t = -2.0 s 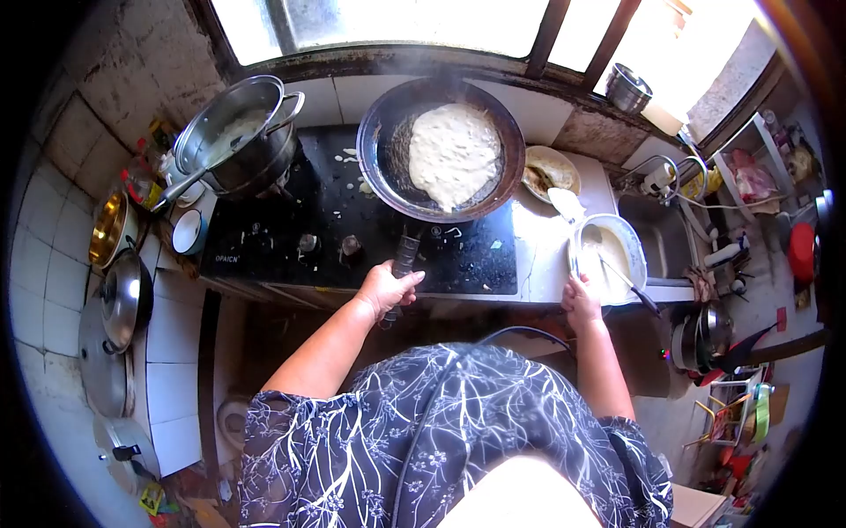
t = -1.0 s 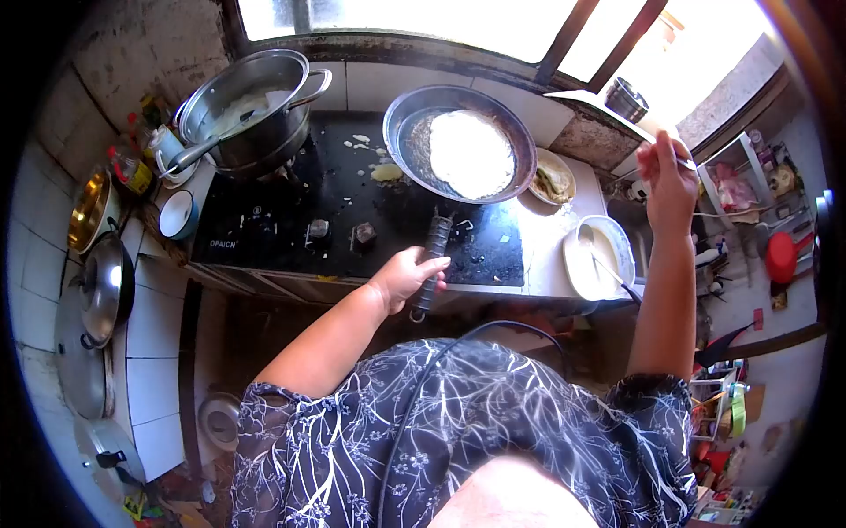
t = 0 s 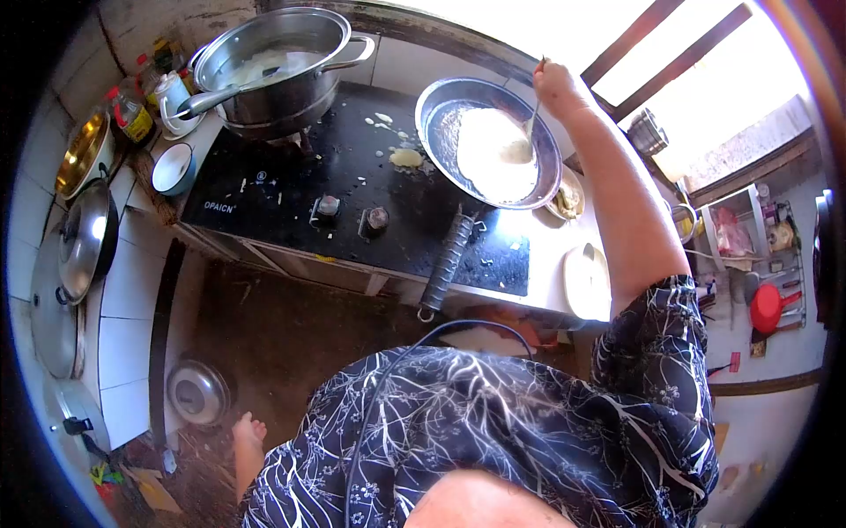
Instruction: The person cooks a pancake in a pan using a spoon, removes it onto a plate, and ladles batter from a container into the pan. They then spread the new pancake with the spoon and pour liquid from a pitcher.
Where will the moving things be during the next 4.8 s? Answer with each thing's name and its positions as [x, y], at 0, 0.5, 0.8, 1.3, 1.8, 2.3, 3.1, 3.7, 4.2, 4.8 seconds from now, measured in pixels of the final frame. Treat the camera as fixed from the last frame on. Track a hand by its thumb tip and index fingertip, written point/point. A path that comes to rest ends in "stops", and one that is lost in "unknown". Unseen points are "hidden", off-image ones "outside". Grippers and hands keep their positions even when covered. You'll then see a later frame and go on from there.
long metal spatula spoon: [531, 124] [457, 83] [489, 73] [464, 88] [487, 95] [441, 90] [463, 99] [484, 131] [499, 131] [499, 166]
left hand: [247, 410]/[249, 414] [262, 438]/[263, 438] [269, 442]/[270, 443] [266, 443]/[268, 445] [267, 443]/[269, 445] [262, 433]/[263, 435] [263, 428]/[262, 430] [258, 421]/[257, 422] [260, 417]/[260, 418] [261, 409]/[261, 409]
right hand: [536, 67]/[537, 70] [454, 28]/[458, 29] [479, 27]/[481, 30] [451, 37]/[454, 39] [471, 46]/[474, 48] [443, 40]/[443, 46] [470, 60]/[468, 63] [510, 144]/[496, 139] [520, 154]/[509, 143] [528, 181]/[511, 176]

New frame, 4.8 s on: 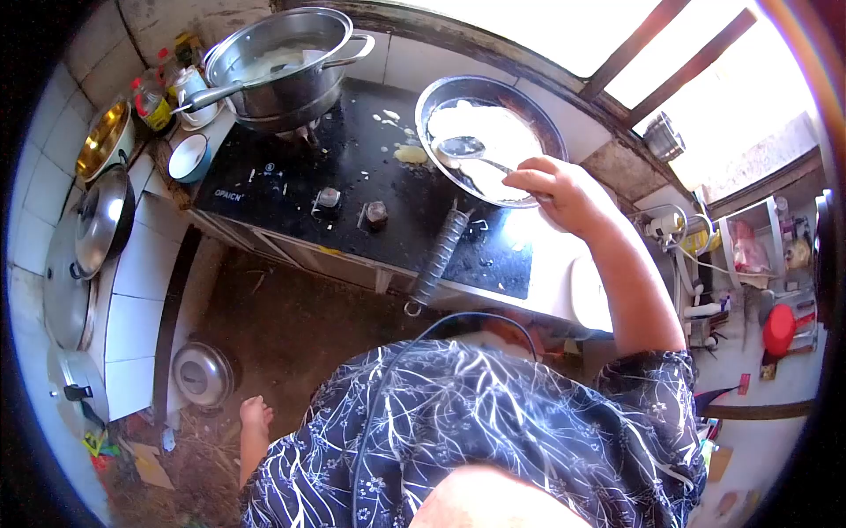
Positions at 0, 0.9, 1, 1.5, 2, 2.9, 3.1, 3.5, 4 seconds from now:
long metal spatula spoon: [494, 164] [566, 145] [568, 142] [551, 148] [580, 142] [571, 123] [584, 112] [574, 109] [551, 108]
left hand: [260, 394]/[260, 394] [260, 384]/[260, 386] [261, 385]/[262, 386] [264, 391]/[263, 392] [269, 403]/[268, 403] [273, 412]/[273, 413] [273, 412]/[274, 413] [274, 414]/[276, 416] [278, 432]/[280, 434]
right hand: [526, 180]/[507, 174] [616, 142]/[610, 143] [614, 137]/[607, 133] [608, 127]/[593, 131] [619, 109]/[611, 118] [606, 87]/[599, 97] [620, 78]/[612, 86] [604, 59]/[597, 65] [556, 52]/[553, 58]

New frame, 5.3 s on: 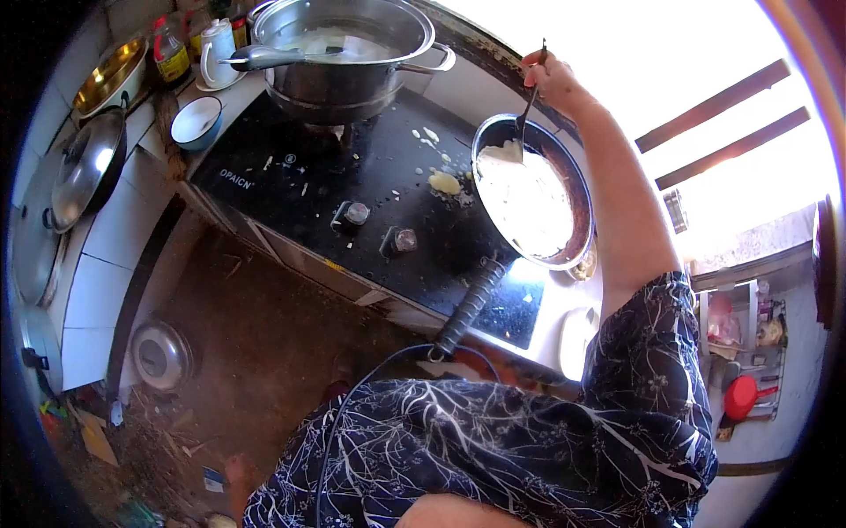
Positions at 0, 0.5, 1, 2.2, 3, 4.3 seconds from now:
long metal spatula spoon: [525, 114] [540, 143] [551, 120] [539, 143] [560, 110] [611, 241]
left hand: [251, 459]/[248, 458] [238, 448]/[244, 452] [238, 444]/[243, 447] [249, 451]/[244, 451] [244, 449]/[245, 448] [257, 442]/[253, 441]
right hand: [535, 64]/[527, 61] [540, 96]/[532, 92] [567, 66]/[560, 67] [554, 78]/[555, 93] [586, 67]/[585, 75] [655, 256]/[635, 251]

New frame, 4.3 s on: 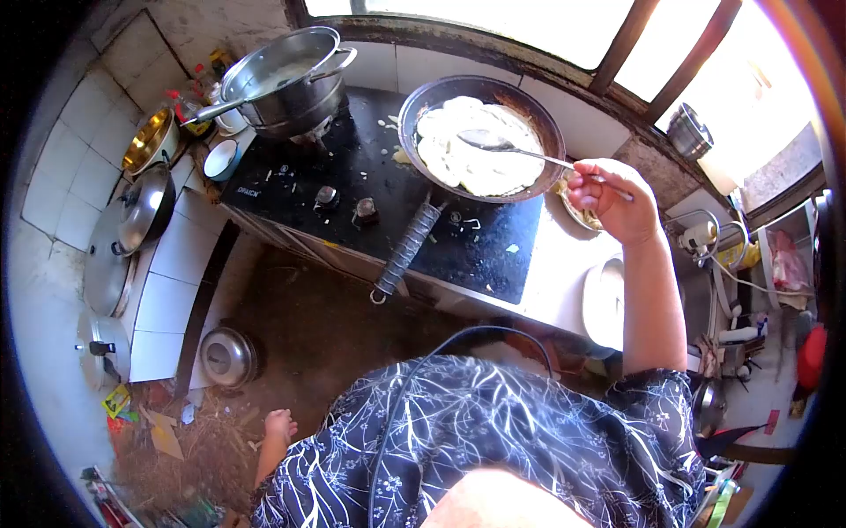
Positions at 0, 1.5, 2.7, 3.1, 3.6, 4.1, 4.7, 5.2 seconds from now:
long metal spatula spoon: [535, 156] [514, 118] [527, 158] [542, 192] [557, 150] [510, 182] [444, 160] [439, 110]
left hand: [288, 406]/[286, 407] [278, 403]/[282, 407] [276, 384]/[278, 388] [274, 381]/[277, 383] [277, 382]/[279, 384] [280, 385]/[283, 388] [280, 388]/[281, 393] [283, 395]/[280, 398]
right hand: [612, 161]/[578, 161] [522, 138]/[527, 132] [564, 183]/[566, 170] [588, 212]/[585, 195] [584, 160]/[585, 158] [554, 170]/[560, 170] [486, 141]/[489, 143] [479, 106]/[488, 118]

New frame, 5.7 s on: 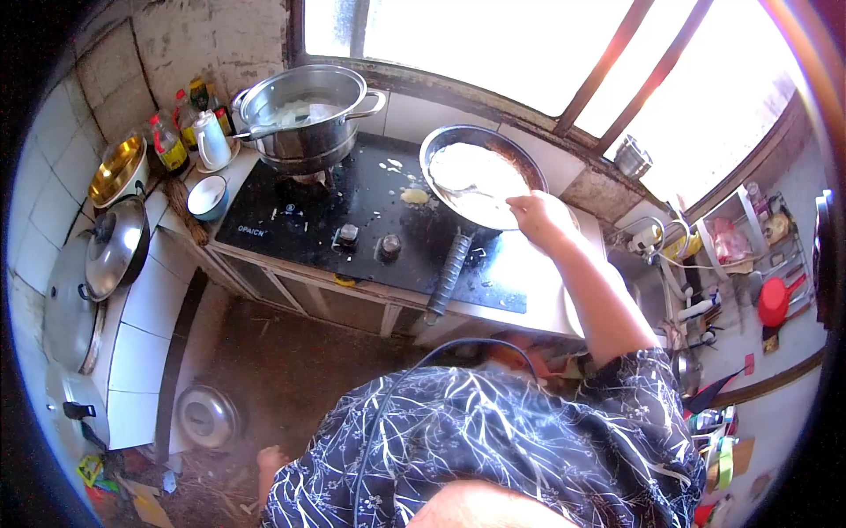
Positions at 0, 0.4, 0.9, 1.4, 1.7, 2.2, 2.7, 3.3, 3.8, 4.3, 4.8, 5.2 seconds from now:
long metal spatula spoon: [492, 197] [512, 188] [550, 195] [510, 180] [538, 212] [525, 242] [527, 236] [545, 225] [538, 220] [510, 202] [516, 201] [520, 201]
left hand: [285, 449]/[281, 451] [280, 439]/[280, 442] [289, 453]/[282, 451] [279, 446]/[280, 451] [284, 447]/[284, 451] [309, 358]/[309, 356] [422, 279]/[433, 282] [451, 235]/[454, 250] [459, 289]/[456, 292] [382, 313]/[387, 310] [296, 424]/[295, 426] [285, 427]/[285, 429]
right hand: [515, 205]/[513, 201] [533, 202]/[532, 197] [578, 204]/[574, 195] [529, 191]/[527, 185] [563, 227]/[561, 223] [534, 275]/[538, 265] [541, 266]/[528, 266] [556, 263]/[545, 257] [553, 257]/[543, 253] [525, 218]/[522, 214] [529, 216]/[528, 212] [532, 208]/[529, 203]

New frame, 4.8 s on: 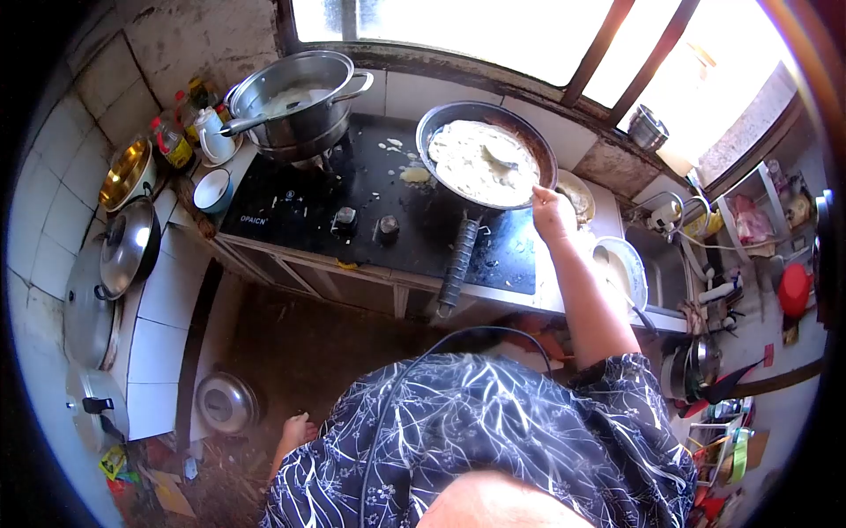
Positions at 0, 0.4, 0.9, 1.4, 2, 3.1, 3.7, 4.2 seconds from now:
long metal spatula spoon: [521, 176] [524, 175] [516, 166] [537, 171] [524, 164] [538, 162] [563, 159] [556, 166]
right hand: [535, 190]/[535, 187] [538, 182]/[535, 177] [548, 201]/[540, 191] [560, 203]/[553, 193] [552, 196]/[545, 187] [569, 191]/[564, 185] [583, 180]/[579, 174] [576, 179]/[576, 178]

